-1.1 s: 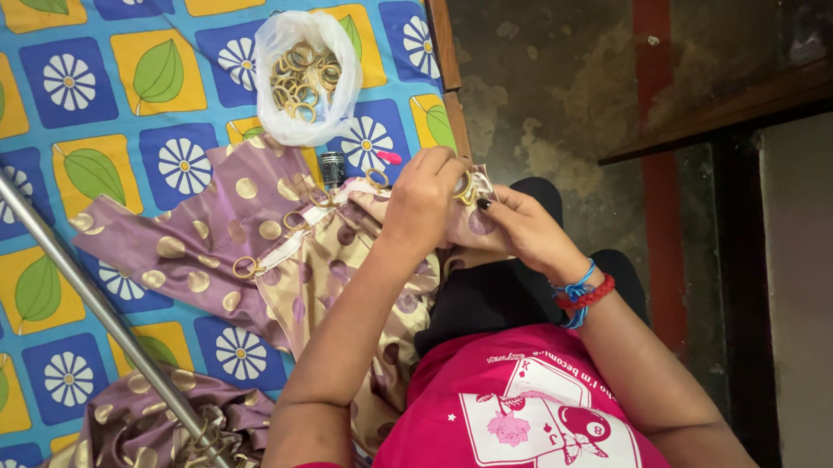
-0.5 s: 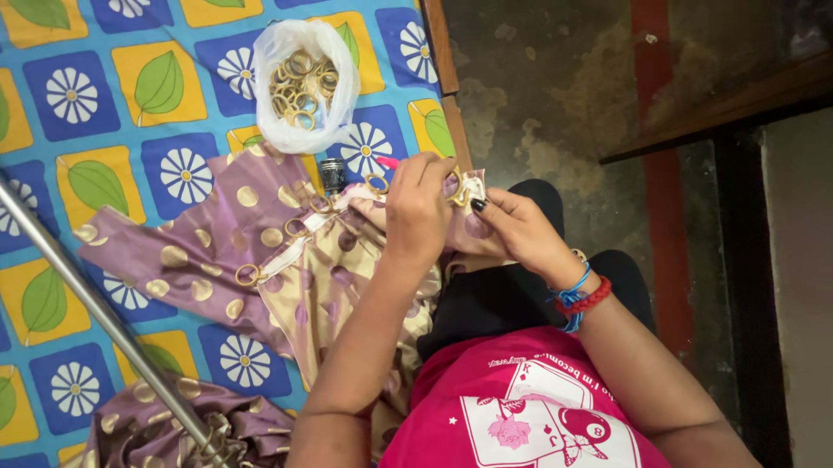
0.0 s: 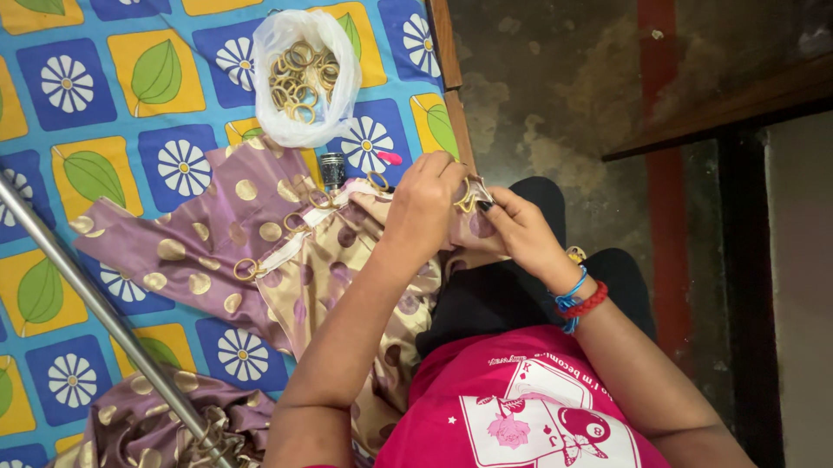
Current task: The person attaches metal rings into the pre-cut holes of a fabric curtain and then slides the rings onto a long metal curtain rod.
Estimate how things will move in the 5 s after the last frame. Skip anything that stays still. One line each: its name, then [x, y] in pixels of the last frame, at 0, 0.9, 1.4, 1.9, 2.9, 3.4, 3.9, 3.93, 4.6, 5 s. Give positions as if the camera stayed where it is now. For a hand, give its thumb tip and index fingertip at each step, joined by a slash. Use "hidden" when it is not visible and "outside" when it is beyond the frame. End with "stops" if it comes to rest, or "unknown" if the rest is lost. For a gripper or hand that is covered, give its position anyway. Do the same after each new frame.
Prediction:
purple and gold polka-dot curtain: [325, 260] [318, 251] [364, 232] [363, 257] [328, 272] [338, 261] [320, 280] [321, 281] [314, 289] [315, 291]
gold curtain ring: [461, 191] [489, 173] [501, 169] [525, 185] [587, 192] [555, 196] [523, 200] [524, 201] [503, 200] hidden
gold curtain ring: hidden hidden hidden [398, 154] [354, 130] stops
left hand: [456, 191]/[466, 173] [390, 116]/[391, 103] [321, 78]/[320, 68] [389, 168]/[391, 151] [423, 188]/[414, 186] [450, 175]/[434, 176] [438, 201]/[406, 164] [433, 198]/[407, 164] [422, 194]/[412, 207] [457, 250]/[454, 238]
right hand: [487, 208]/[472, 196] [496, 197]/[487, 183] [498, 195]/[484, 185] [491, 217]/[507, 209] [559, 189]/[573, 172] [586, 154]/[578, 170] [535, 198]/[527, 203] [537, 199]/[527, 202] [515, 197]/[514, 207] [494, 218]/[488, 235]

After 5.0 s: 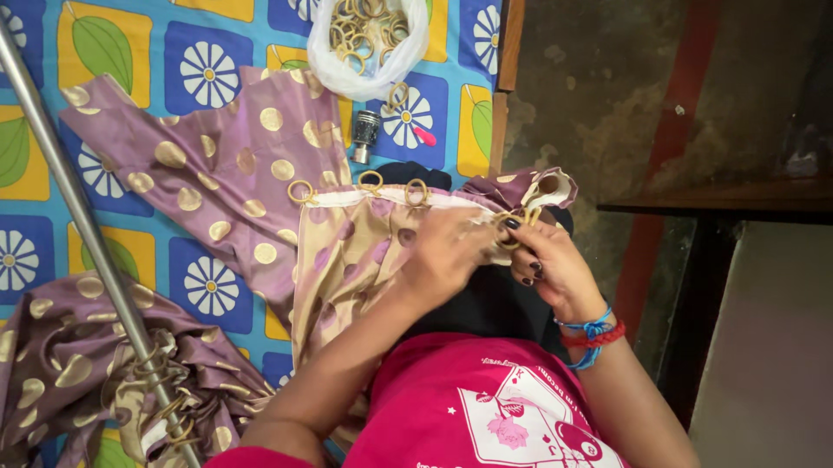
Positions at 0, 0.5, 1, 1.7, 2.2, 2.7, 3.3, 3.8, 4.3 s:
purple and gold polka-dot curtain: [325, 241] [321, 241] [322, 250] [345, 253] [350, 249] [351, 247] [379, 246] [456, 235] [552, 330]
left hand: [480, 241]/[482, 228] [445, 200]/[437, 195] [427, 203]/[423, 191] [440, 182]/[445, 176] [474, 225]/[471, 200] [446, 199]/[453, 186] [501, 233]/[514, 213] [533, 189]/[539, 186] [765, 182]/[730, 104]
right hand: [520, 222]/[509, 236] [524, 212]/[505, 217] [542, 227]/[528, 251] [602, 216]/[592, 218] [565, 197]/[552, 205] [582, 197]/[574, 200] [558, 230]/[541, 243] [663, 213]/[638, 222] outside

